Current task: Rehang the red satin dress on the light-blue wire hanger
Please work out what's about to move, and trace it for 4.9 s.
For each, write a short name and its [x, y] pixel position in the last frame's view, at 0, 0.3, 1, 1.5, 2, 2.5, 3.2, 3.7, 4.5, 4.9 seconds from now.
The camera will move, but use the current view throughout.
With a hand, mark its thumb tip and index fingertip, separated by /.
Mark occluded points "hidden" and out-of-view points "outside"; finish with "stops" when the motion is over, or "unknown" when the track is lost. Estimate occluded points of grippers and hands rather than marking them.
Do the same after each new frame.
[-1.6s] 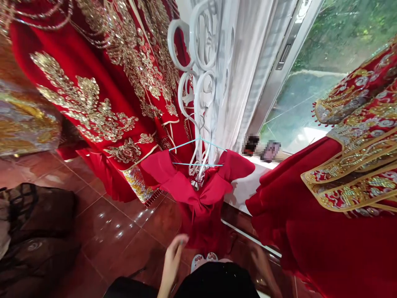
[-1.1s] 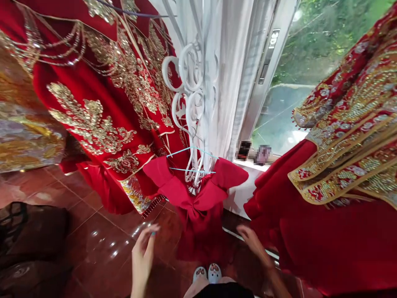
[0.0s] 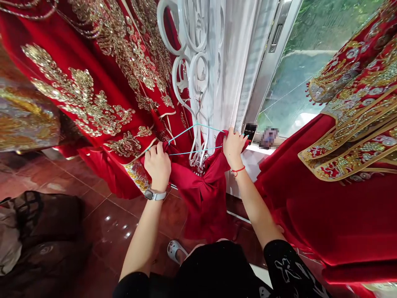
red satin dress: [203, 190] [202, 190] [200, 187] [201, 191] [202, 191] [204, 187] [202, 191] [204, 185] [203, 205] [204, 212]
left hand: [164, 153]/[161, 143] [160, 152]/[156, 146] [145, 154]/[147, 146] [146, 158]/[148, 151] [146, 159]/[149, 152] [147, 159]/[149, 152] [147, 161]/[151, 154] [140, 162]/[145, 155] [157, 183]/[159, 182] [164, 179]/[161, 186]
right hand: [225, 137]/[226, 131] [233, 138]/[230, 136] [231, 134]/[225, 131] [228, 140]/[229, 136] [233, 135]/[229, 134] [238, 136]/[228, 137] [235, 137]/[228, 136] [243, 133]/[235, 132] [234, 167]/[230, 165] [234, 168]/[229, 169]

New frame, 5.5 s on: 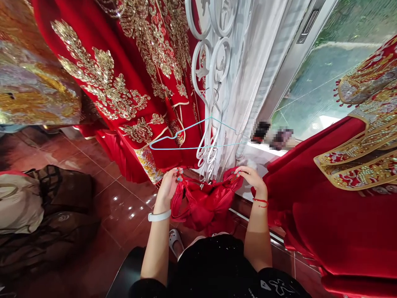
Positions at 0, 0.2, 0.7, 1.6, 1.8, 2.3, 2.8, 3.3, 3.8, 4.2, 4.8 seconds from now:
red satin dress: [205, 207] [206, 208] [207, 203] [201, 202] [200, 202] [202, 200] [202, 201] [204, 201] [203, 201] [202, 200] [207, 194]
light-blue wire hanger: [206, 134] [206, 134] [206, 134] [206, 134] [206, 134] [206, 134] [213, 138] [214, 139] [214, 139] [217, 137] [215, 136]
left hand: [179, 170]/[176, 173] [176, 170]/[176, 171] [167, 170]/[167, 170] [168, 170]/[169, 166] [172, 167]/[169, 161] [173, 162]/[170, 157] [172, 163]/[171, 159] [168, 166]/[167, 161] [168, 163]/[167, 163] [182, 149]/[181, 152] [183, 146]/[186, 146]
right hand: [240, 174]/[235, 174] [238, 174]/[233, 177] [249, 170]/[245, 173] [230, 167]/[226, 164] [219, 156]/[218, 153] [218, 150]/[219, 150] [225, 148]/[227, 149] [227, 149]/[228, 151] [228, 150]/[229, 152] [225, 152]/[226, 154] [231, 153]/[230, 154]

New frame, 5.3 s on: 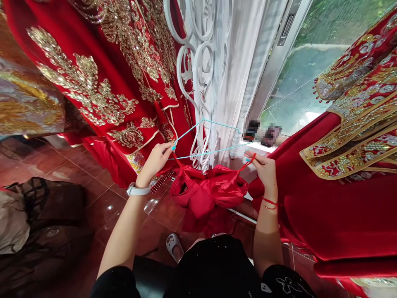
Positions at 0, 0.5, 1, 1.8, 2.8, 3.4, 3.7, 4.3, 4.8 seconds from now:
red satin dress: [208, 197] [214, 192] [214, 191] [207, 189] [204, 191] [204, 187] stops
left hand: [173, 148]/[176, 149] [172, 148]/[175, 149] [171, 148]/[175, 150] [175, 155]/[168, 145] [158, 169]/[151, 167] [172, 147]/[149, 129] [176, 147]/[160, 126] [181, 155]/[178, 152] [179, 153]/[175, 155]
right hand: [248, 158]/[245, 155] [251, 135]/[248, 136] [258, 133]/[259, 132] [241, 135]/[238, 129] unknown

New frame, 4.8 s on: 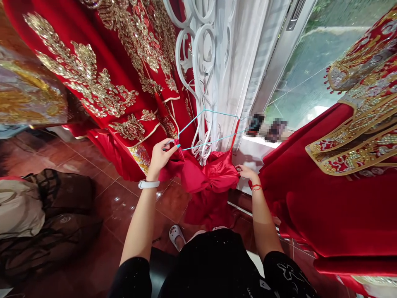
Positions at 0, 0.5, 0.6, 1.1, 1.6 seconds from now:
red satin dress: [208, 182] [213, 180] [215, 179] [215, 177] [212, 176]
right hand: [237, 172]/[236, 169] [261, 152]/[262, 154] [262, 145]/[264, 147] [261, 121]/[263, 119] [245, 116]/[245, 119]

